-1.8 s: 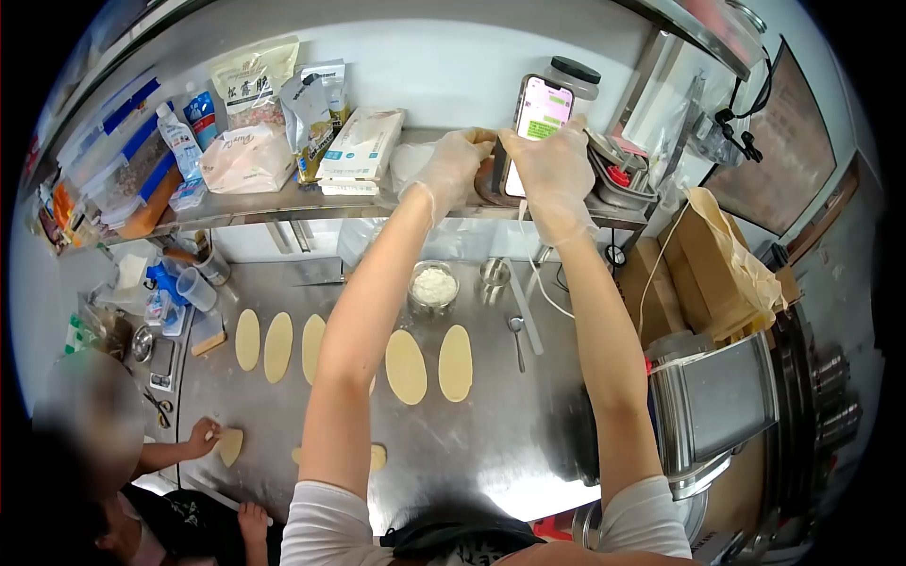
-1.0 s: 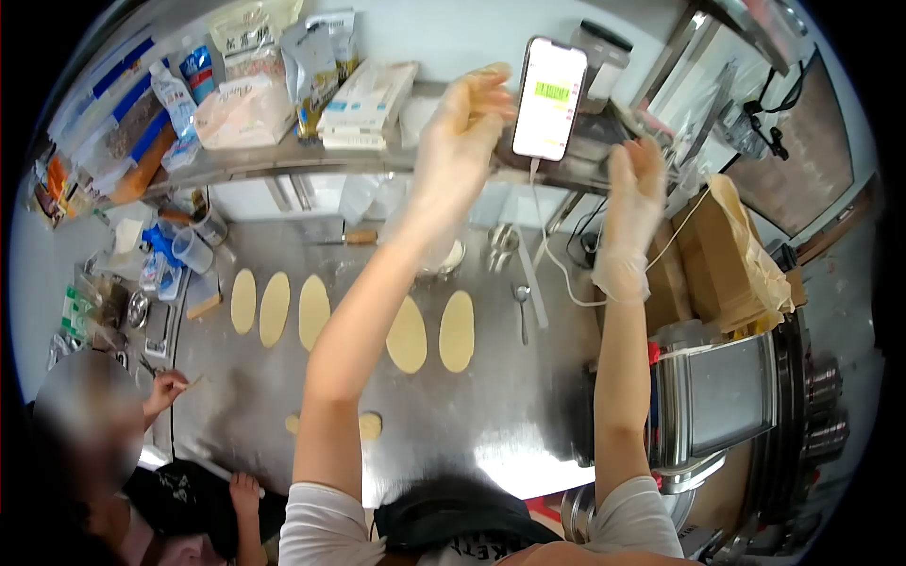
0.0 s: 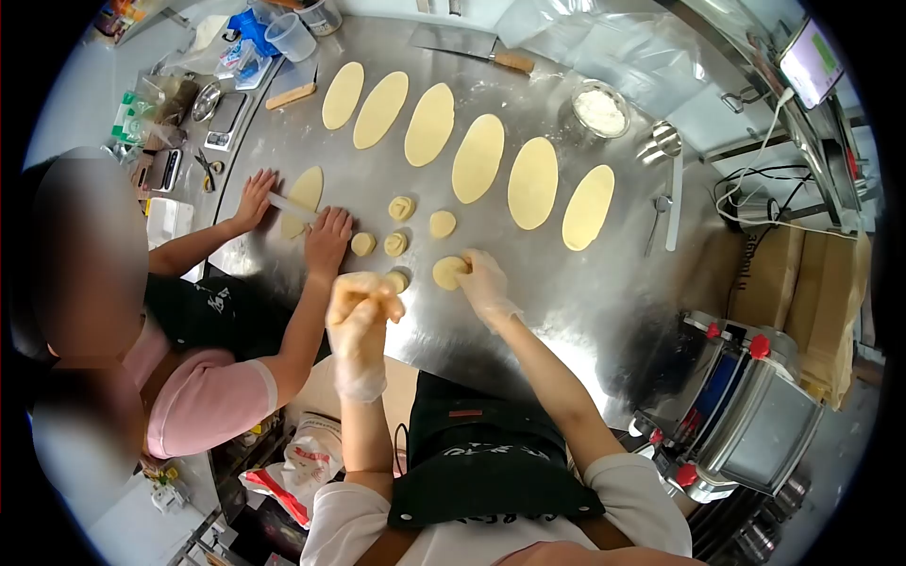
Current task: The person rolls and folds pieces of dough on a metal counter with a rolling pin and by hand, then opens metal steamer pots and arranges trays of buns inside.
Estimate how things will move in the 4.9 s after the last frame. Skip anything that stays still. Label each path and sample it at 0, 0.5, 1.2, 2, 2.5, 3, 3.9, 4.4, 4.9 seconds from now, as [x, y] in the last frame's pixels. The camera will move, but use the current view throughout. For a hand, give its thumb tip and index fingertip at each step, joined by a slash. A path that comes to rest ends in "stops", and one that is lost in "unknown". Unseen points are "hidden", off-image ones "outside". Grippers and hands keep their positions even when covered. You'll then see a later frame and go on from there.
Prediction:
white plastic rolling pin: [674, 198] [674, 198] [675, 203] [550, 316] [550, 311] [559, 292] [546, 332] [563, 286] [541, 334]
pale yellow dough piece: [450, 272] [500, 328] [537, 305] [550, 307] [545, 304] [546, 296] [538, 304] [546, 295] [538, 299]
left hand: [368, 297]/[377, 284] [446, 284]/[446, 280] [535, 327]/[544, 293] [530, 294]/[506, 255] [537, 277]/[527, 235] [546, 254]/[536, 213] [518, 325]/[515, 279] [554, 251]/[548, 207] [509, 341]/[506, 302]
right hand: [458, 270]/[463, 257] [496, 324]/[494, 311] [673, 227]/[685, 220] [587, 341]/[589, 320] [575, 304]/[595, 280] [582, 270]/[608, 254] [553, 341]/[568, 319] [579, 268]/[604, 243] [547, 351]/[561, 329]

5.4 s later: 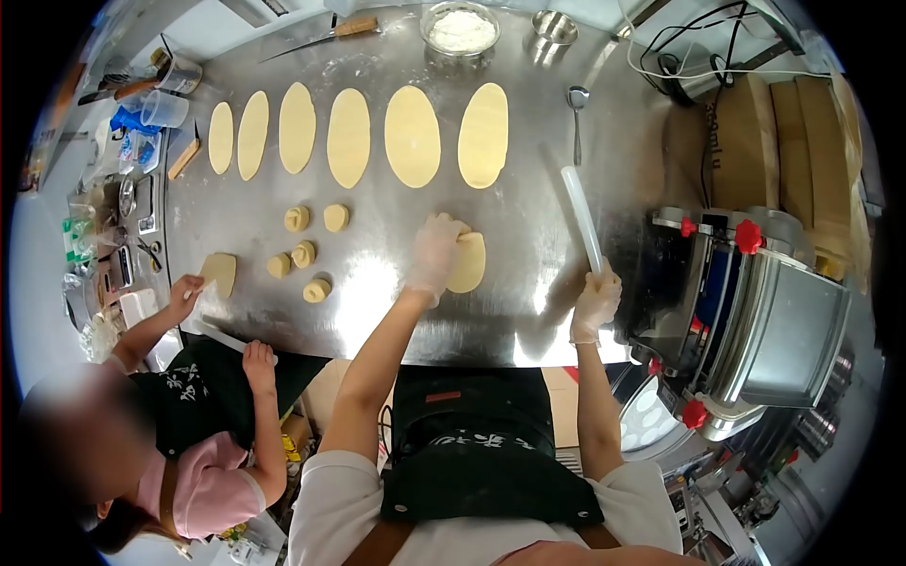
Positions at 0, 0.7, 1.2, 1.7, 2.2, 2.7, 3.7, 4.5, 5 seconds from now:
white plastic rolling pin: [587, 235] [499, 281] [481, 284] [475, 258] [476, 280] [479, 310] [471, 249] [472, 269] [483, 320]
pale yellow dough piece: [464, 262] [464, 292] [460, 284] [459, 276] stops
left hand: [461, 238]/[465, 226] [451, 320]/[430, 285] [445, 256]/[414, 217] [445, 258]/[413, 216] [448, 298]/[415, 260] [453, 303]/[424, 263] [443, 241]/[410, 200] [440, 245]/[404, 210] [457, 341]/[433, 303]
right hand: [588, 275]/[603, 260] [539, 299]/[537, 277] [496, 263]/[508, 227] [495, 239]/[509, 204] [498, 291]/[507, 258] [499, 290]/[507, 260] [492, 234]/[503, 199] [497, 268]/[487, 240] [507, 325]/[507, 298]

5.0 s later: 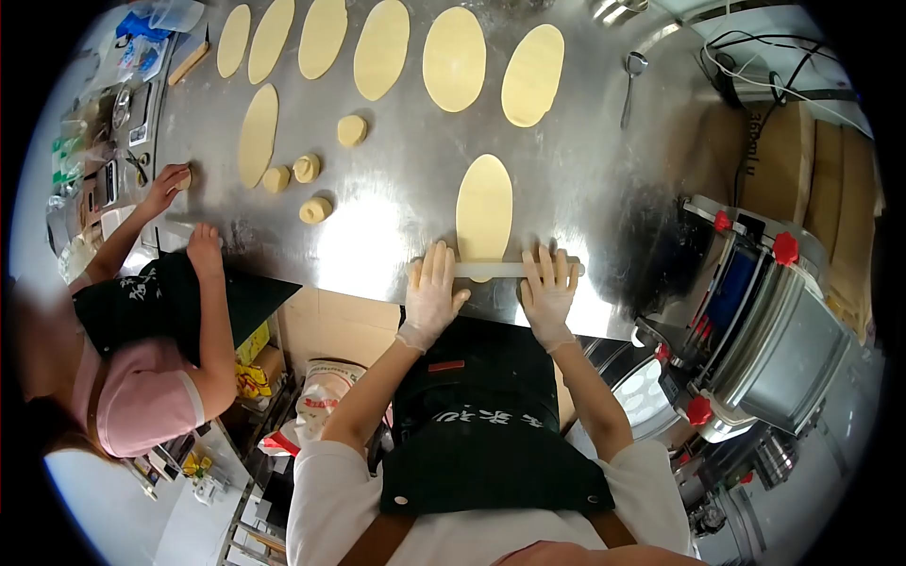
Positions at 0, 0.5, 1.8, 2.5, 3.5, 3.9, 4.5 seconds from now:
white plastic rolling pin: [497, 269] [493, 289] [620, 141] [608, 156] stops
left hand: [465, 287]/[445, 241] [458, 296]/[442, 248] [443, 201]/[440, 179] [479, 281]/[478, 275] [464, 287]/[458, 282] [472, 283]/[468, 274] [454, 281]/[445, 277]
right hand: [522, 279]/[529, 249] [521, 292]/[518, 272] [615, 184]/[634, 168] [516, 280]/[521, 263] [539, 289]/[545, 276] [539, 289]/[541, 280] [541, 290]/[541, 283]

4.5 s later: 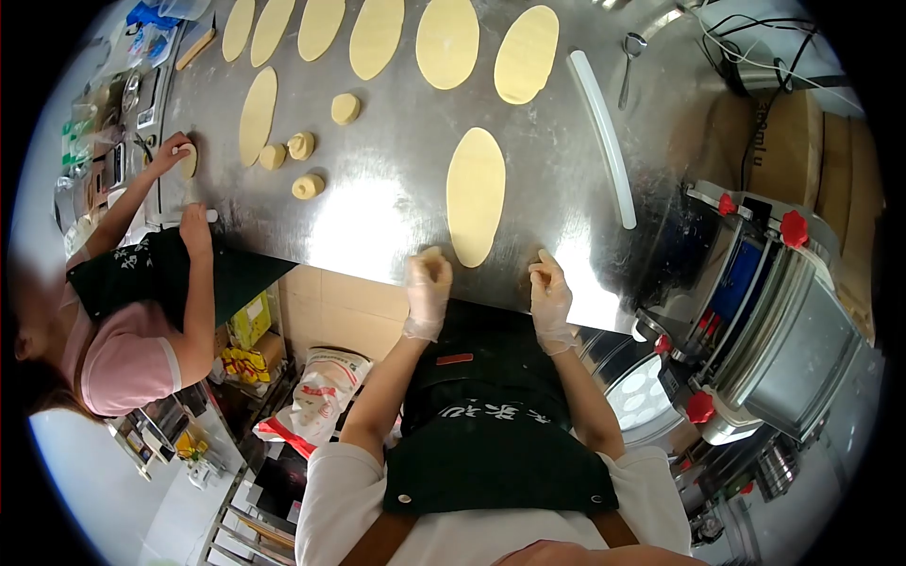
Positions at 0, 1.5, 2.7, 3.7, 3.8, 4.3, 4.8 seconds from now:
pale yellow dough piece: [476, 197] [476, 197] [475, 198] [471, 214] [473, 221] [475, 310] [395, 182]
left hand: [445, 261]/[435, 256] [462, 263]/[460, 239] [390, 321]/[371, 300] [432, 204]/[451, 196] [436, 209]/[472, 208] [471, 331]/[481, 328] [375, 211]/[383, 202]
right hand: [534, 272]/[535, 266] [532, 270]/[528, 259] [495, 163]/[495, 139] [476, 174]/[469, 170] [482, 231]/[471, 228] [486, 264]/[467, 271] [400, 146]/[397, 130]

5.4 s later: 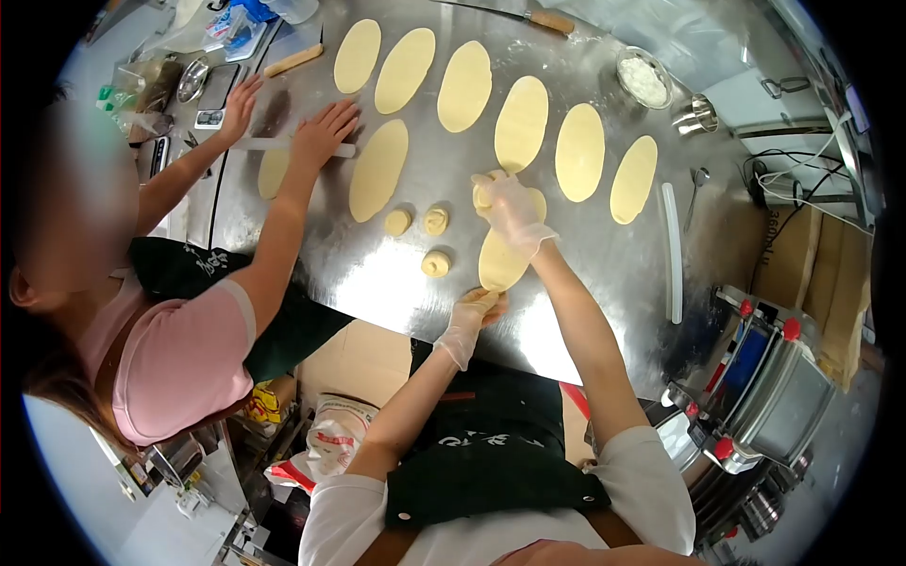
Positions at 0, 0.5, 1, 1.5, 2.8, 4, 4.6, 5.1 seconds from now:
white plastic rolling pin: [674, 252] [674, 252] [674, 252] [674, 252] [674, 252] [625, 294] [647, 289] [612, 314]
pale yellow dough piece: [484, 195] [584, 265] [589, 265] [589, 267] [589, 285] [603, 299] [589, 298] [595, 300]
pale yellow dough piece: [435, 221] [435, 221] [435, 221] [435, 221] [629, 307] stops
left hand: [497, 293]/[501, 296] [497, 255]/[495, 245] [499, 256]/[499, 245] [403, 411]/[388, 379] [582, 299]/[601, 270] [574, 292]/[580, 258] [587, 298]/[580, 286] [593, 299]/[581, 259]
right hand: [480, 203]/[478, 175] [575, 276]/[599, 246] [585, 297]/[608, 270] [528, 284]/[531, 261] [619, 313]/[631, 293] [655, 325]/[660, 303] [654, 333]/[667, 312] [635, 332]/[644, 308]

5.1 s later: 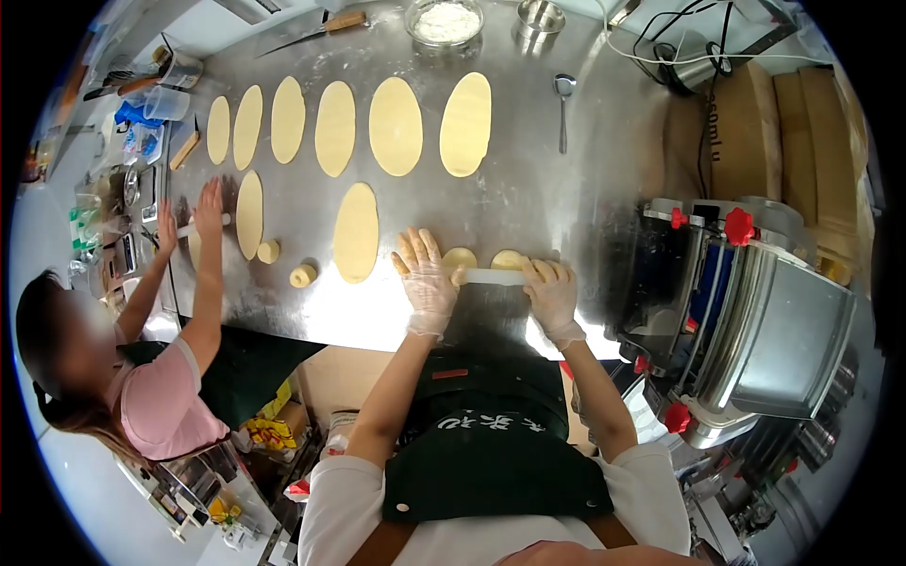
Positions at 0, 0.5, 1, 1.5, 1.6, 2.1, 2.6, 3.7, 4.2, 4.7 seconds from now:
white plastic rolling pin: [490, 276] [486, 257] [491, 229] [487, 258] [485, 259] [490, 284] [487, 280] [486, 284] [566, 197] [566, 197]
left hand: [460, 266]/[421, 230] [461, 239]/[430, 201] [463, 179]/[428, 144] [454, 225]/[417, 187] [454, 227]/[423, 187] [457, 286]/[433, 245] [451, 294]/[438, 257] [445, 298]/[428, 259] [454, 232]/[454, 218] [454, 281]/[456, 264]
right hand: [526, 288]/[524, 258] [522, 249]/[535, 217] [527, 192]/[546, 160] [537, 223]/[551, 191] [535, 221]/[549, 189] [531, 275]/[539, 247] [526, 289]/[533, 257] [537, 292]/[535, 269] [519, 228]/[515, 212] [533, 284]/[529, 273]

